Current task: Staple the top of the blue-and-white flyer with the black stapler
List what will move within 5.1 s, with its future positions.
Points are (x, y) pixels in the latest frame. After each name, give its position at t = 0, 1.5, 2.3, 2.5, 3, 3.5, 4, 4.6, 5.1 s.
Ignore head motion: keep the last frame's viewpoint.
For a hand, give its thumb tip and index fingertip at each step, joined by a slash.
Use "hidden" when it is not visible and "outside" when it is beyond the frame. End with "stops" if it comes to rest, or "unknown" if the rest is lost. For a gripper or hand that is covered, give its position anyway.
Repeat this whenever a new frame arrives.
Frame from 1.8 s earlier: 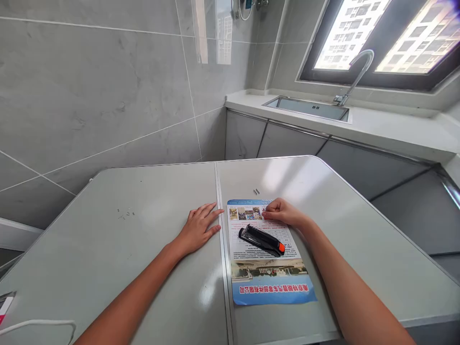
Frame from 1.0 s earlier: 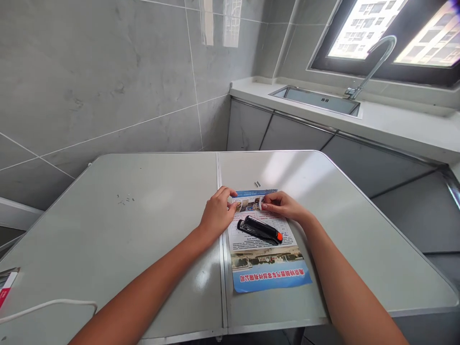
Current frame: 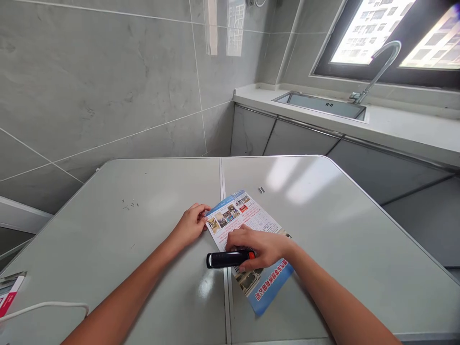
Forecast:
blue-and-white flyer: (248, 244) (181, 264) (180, 268) (179, 269) (178, 270) (177, 270) (176, 269) (176, 269) (177, 261)
black stapler with orange button: (231, 259) (178, 268) (173, 267) stops
left hand: (210, 218)/(211, 213) (168, 213)/(174, 211) stops
right hand: (241, 277)/(232, 259) (179, 283)/(181, 270) (220, 208)/(221, 209) (218, 208)/(219, 210) (218, 208)/(219, 209) (217, 210)/(218, 209) (217, 210)/(217, 209) (213, 215)/(209, 212) (210, 217)/(203, 201)

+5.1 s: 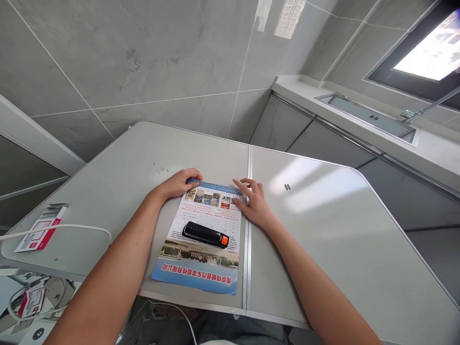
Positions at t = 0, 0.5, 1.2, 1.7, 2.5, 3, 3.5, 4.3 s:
blue-and-white flyer: (203, 235) (203, 235) (203, 235) (203, 235) (203, 235) (203, 235) (203, 235) (207, 225)
left hand: (199, 184)/(201, 184) (198, 183)/(202, 181) (198, 177)/(196, 181) (197, 176)/(196, 179) (198, 175)/(196, 179) (198, 174)/(197, 179) (206, 177)/(204, 182) (208, 176)/(205, 181)
right hand: (237, 198)/(234, 181) (283, 186)/(281, 184) (236, 175)/(233, 167) (240, 170)/(238, 167) (289, 192)/(291, 201) (289, 192)/(292, 201) (245, 211)/(253, 218) (236, 241)/(231, 243)

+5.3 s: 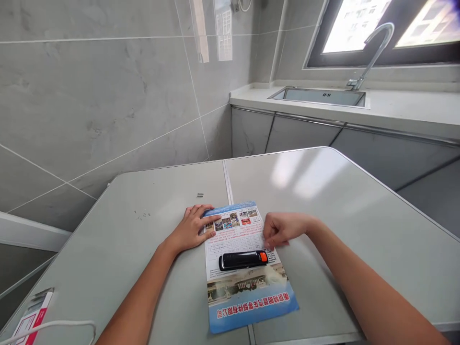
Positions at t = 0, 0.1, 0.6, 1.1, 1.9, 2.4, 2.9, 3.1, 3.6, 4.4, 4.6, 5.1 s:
black stapler with orange button: (244, 260) (244, 260) (242, 241) (243, 231) (243, 231) (241, 231) (243, 221) (242, 219) (239, 226) (245, 217) (241, 225) (242, 233)
left hand: (214, 232)/(222, 219) (215, 232)/(223, 217) (216, 228)/(225, 218) (219, 238)/(224, 223) (224, 242)/(223, 235) (223, 242)/(221, 236) (221, 238)/(219, 212) (209, 220)/(219, 208) (217, 228)/(225, 222) (211, 219)/(216, 209) (210, 214)/(214, 206) (214, 218)/(214, 206)
right hand: (263, 248)/(276, 251) (257, 245)/(268, 237) (246, 246)/(244, 240) (244, 236)/(241, 226) (260, 226)/(280, 231) (257, 224)/(270, 231) (243, 226)/(237, 220) (248, 220)/(237, 219) (242, 228)/(235, 231) (248, 220)/(244, 216) (243, 233)/(244, 227) (237, 242)/(231, 225)

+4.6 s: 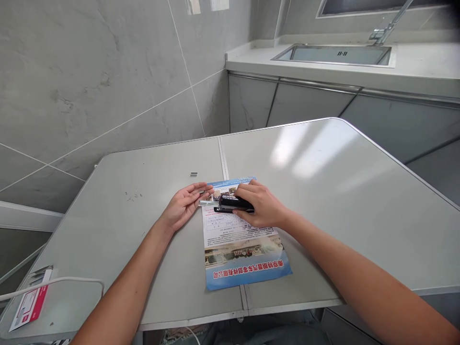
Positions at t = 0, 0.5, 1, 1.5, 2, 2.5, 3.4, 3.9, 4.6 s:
short strip of staples: (193, 173) (193, 173) (193, 173) (193, 173) (193, 173) (193, 173) hidden hidden (206, 191)
short strip of staples: hidden hidden (207, 203) (207, 201) (206, 203) (257, 155) (261, 162) (263, 166) (263, 166)
left hand: (201, 193)/(206, 184) (205, 196)/(206, 184) (203, 202)/(201, 186) (204, 203)/(202, 188) (203, 204)/(202, 190) (193, 186)/(194, 183) (194, 189)/(200, 187) (197, 189)/(202, 187) (200, 195)/(206, 191)
right hand: (236, 210)/(238, 204) (230, 220)/(224, 203) (228, 218)/(210, 210) (229, 215)/(210, 209) (228, 218)/(209, 208) (262, 171)/(255, 157) (256, 173)/(252, 172) (237, 217)/(227, 206) (236, 199)/(227, 189)

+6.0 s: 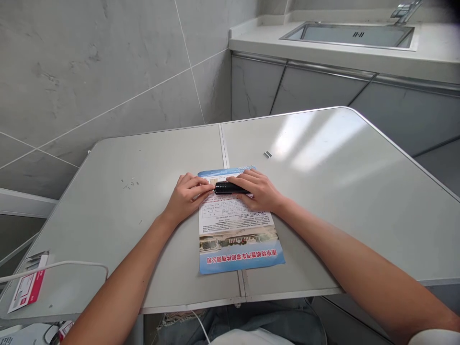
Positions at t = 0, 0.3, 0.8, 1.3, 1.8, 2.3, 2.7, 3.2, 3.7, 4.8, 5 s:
blue-and-white flyer: (236, 218) (236, 218) (236, 218) (236, 218) (236, 218) (236, 218) (236, 218) (236, 218) (236, 218) (222, 207) (224, 208)
black stapler with orange button: (234, 188) (234, 188) (240, 184) (242, 183) (248, 179) (246, 188) (241, 200) (229, 212) (263, 160) (269, 164) (267, 167)
left hand: (211, 192)/(215, 188) (211, 193)/(215, 189) (209, 190)/(214, 186) (210, 192)/(217, 186) (207, 192)/(215, 190) (211, 198)/(219, 200) (218, 205)/(218, 204) (212, 204)/(212, 208) (200, 180)/(203, 176) (196, 182)/(199, 172) (195, 182)/(199, 172)
right hand: (234, 194)/(226, 182) (235, 193)/(227, 182) (240, 189)/(233, 177) (241, 189)/(234, 177) (247, 186)/(243, 174) (244, 195)/(239, 184) (238, 205)/(232, 195) (225, 221)/(220, 209) (261, 160)/(263, 153) (265, 164)/(264, 157) (263, 167)/(260, 161)

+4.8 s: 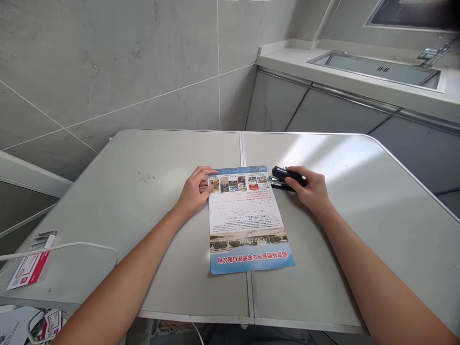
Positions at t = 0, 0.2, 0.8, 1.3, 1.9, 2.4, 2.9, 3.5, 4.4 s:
black stapler with orange button: (289, 178) (287, 181) (286, 180) (284, 181) (277, 183) (275, 185) (274, 185) (271, 186) (270, 187)
right hand: (286, 178)/(285, 171) (284, 181)/(281, 175) (283, 180)/(281, 173) (283, 181)/(274, 171) (278, 185)/(267, 176) (275, 187)/(264, 177) (274, 187)/(262, 177) (274, 188)/(260, 179) (273, 188)/(259, 181)

